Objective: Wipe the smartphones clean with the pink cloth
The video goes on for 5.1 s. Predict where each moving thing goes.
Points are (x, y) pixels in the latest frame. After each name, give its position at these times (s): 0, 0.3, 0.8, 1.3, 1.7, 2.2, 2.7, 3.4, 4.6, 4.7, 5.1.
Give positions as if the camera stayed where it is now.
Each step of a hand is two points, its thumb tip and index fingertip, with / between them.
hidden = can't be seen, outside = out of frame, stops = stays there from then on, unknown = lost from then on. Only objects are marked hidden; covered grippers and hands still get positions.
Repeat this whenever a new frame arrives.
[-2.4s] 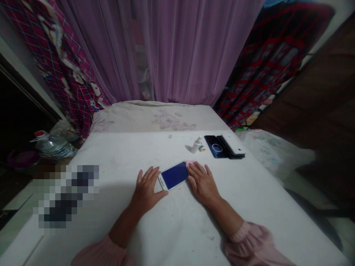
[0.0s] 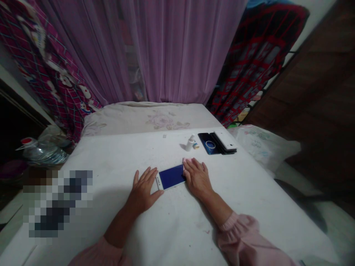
small pink cloth: (187, 162) (194, 175) (191, 172) (171, 185) (195, 174) (199, 176) (204, 178) (195, 176) (184, 163) (182, 160) (192, 171)
left hand: (160, 189)/(159, 171) (160, 189)/(159, 171) (161, 189)/(160, 172) (164, 190)/(160, 175) (163, 189)/(161, 172) (171, 180)/(170, 169) (166, 195)/(179, 184) (172, 189)/(172, 173) (171, 188)/(172, 173) (172, 188)/(172, 173) (163, 195)/(161, 175)
right hand: (186, 170)/(182, 161) (192, 186)/(188, 173) (190, 180)/(187, 167) (170, 204)/(164, 188) (194, 184)/(189, 171) (195, 193)/(187, 184) (205, 183)/(200, 178) (195, 183)/(189, 183) (184, 168)/(181, 170) (181, 164)/(178, 165) (195, 171)/(193, 167)

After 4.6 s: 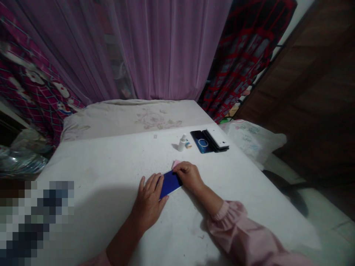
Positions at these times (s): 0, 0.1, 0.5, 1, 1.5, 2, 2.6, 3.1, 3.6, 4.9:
white and gold smartphone: (168, 184) (168, 184) (165, 184) (166, 184) (165, 185) (165, 184) (164, 187) (168, 186) (168, 176) (162, 167)
small pink cloth: (176, 165) (174, 162) (185, 173) (166, 184) (185, 169) (154, 172) (159, 170) (184, 166) (192, 163) (176, 153)
left hand: (164, 193)/(164, 177) (164, 193)/(164, 177) (155, 201)/(152, 179) (154, 199)/(149, 177) (153, 200)/(148, 176) (152, 198)/(147, 176) (152, 199)/(147, 175) (152, 201)/(154, 182) (156, 189)/(156, 184) (151, 182)/(151, 183)
right hand: (177, 170)/(173, 172) (174, 165)/(170, 167) (188, 173)/(185, 169) (164, 192)/(158, 192) (187, 174)/(181, 173) (151, 180)/(148, 179) (160, 177)/(156, 178) (187, 172)/(182, 170) (197, 168)/(192, 164) (178, 155)/(175, 150)

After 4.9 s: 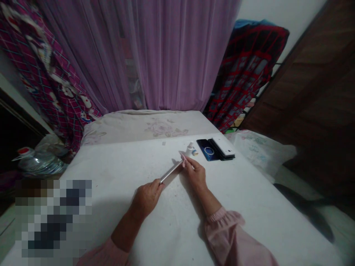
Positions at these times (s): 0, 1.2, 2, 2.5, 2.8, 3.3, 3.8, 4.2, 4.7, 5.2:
white and gold smartphone: (171, 171) (172, 188) (171, 187) (170, 185) (168, 184) (170, 182) (170, 180) (173, 178) (173, 179) (176, 185)
small pink cloth: (184, 159) (188, 171) (154, 180) (189, 177) (193, 175) (184, 175) (176, 170) (169, 162) (168, 171) (169, 178)
left hand: (161, 185)/(160, 187) (157, 184)/(155, 184) (159, 195)/(153, 178) (159, 195)/(154, 180) (162, 196)/(152, 179) (168, 192)/(166, 176) (175, 196)/(169, 181) (165, 185)/(163, 173) (167, 186)/(162, 164) (169, 193)/(163, 170)
right hand: (186, 161)/(183, 157) (192, 172)/(189, 171) (154, 181)/(151, 182) (193, 181)/(189, 180) (198, 174)/(193, 173) (187, 180)/(180, 177) (179, 170)/(174, 168) (172, 160)/(169, 162) (172, 174)/(167, 173) (172, 181)/(169, 179)

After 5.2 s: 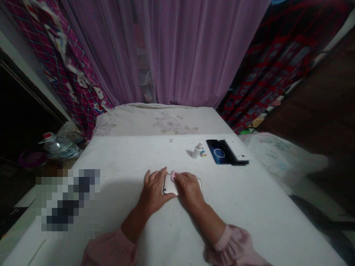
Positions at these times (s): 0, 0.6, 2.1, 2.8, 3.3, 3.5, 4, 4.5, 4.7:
small pink cloth: (174, 177) (188, 178) (191, 174) (193, 172) (192, 170) (193, 169) (196, 176) (195, 174) (183, 171)
left hand: (172, 191)/(168, 168) (172, 193)/(166, 169) (176, 192)/(178, 178) (177, 193)/(179, 178) (178, 193)/(178, 177) (178, 193)/(179, 178) (178, 193)/(179, 177) (166, 194)/(166, 177) (167, 193)/(166, 176)
right hand: (176, 181)/(173, 178) (191, 182)/(186, 179) (197, 181)/(188, 173) (195, 176)/(191, 168) (194, 174)/(190, 172) (196, 176)/(190, 172) (197, 183)/(191, 178) (199, 181)/(193, 175) (183, 176)/(180, 175)

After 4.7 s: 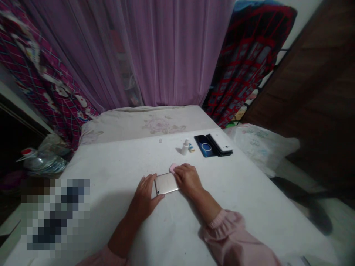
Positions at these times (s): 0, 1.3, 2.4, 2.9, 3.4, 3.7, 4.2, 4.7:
small pink cloth: (174, 168) (192, 170) (180, 174) (183, 178) (188, 184) (184, 172) (188, 185) (186, 181)
left hand: (160, 192)/(157, 176) (157, 176)/(157, 186) (173, 192)/(168, 173) stops
right hand: (174, 173)/(172, 173) (197, 172)/(193, 168) (183, 175)/(179, 169) (187, 178)/(184, 176) (193, 186)/(190, 181) (187, 172)/(184, 169) (193, 185)/(190, 181) (190, 180)/(187, 178)

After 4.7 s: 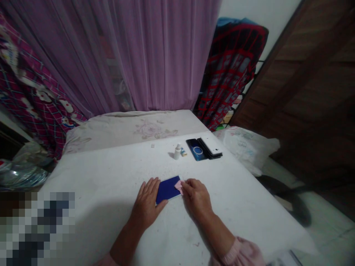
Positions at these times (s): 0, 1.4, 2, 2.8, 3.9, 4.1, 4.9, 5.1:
small pink cloth: (179, 186) (162, 183) (179, 180) (180, 180) (160, 199) (175, 199) (165, 201) (180, 198)
left hand: (165, 199)/(161, 179) (157, 200)/(152, 181) (157, 201)/(152, 183) (158, 200)/(153, 183) (159, 199)/(153, 182) (157, 201)/(153, 182) (152, 202)/(152, 183) (151, 202)/(152, 183)
right hand: (183, 185)/(180, 183) (164, 182)/(161, 180) (181, 179)/(177, 177) (181, 179)/(178, 178) (161, 198)/(158, 199) (177, 197)/(173, 197) (167, 200)/(164, 198) (182, 197)/(178, 193)

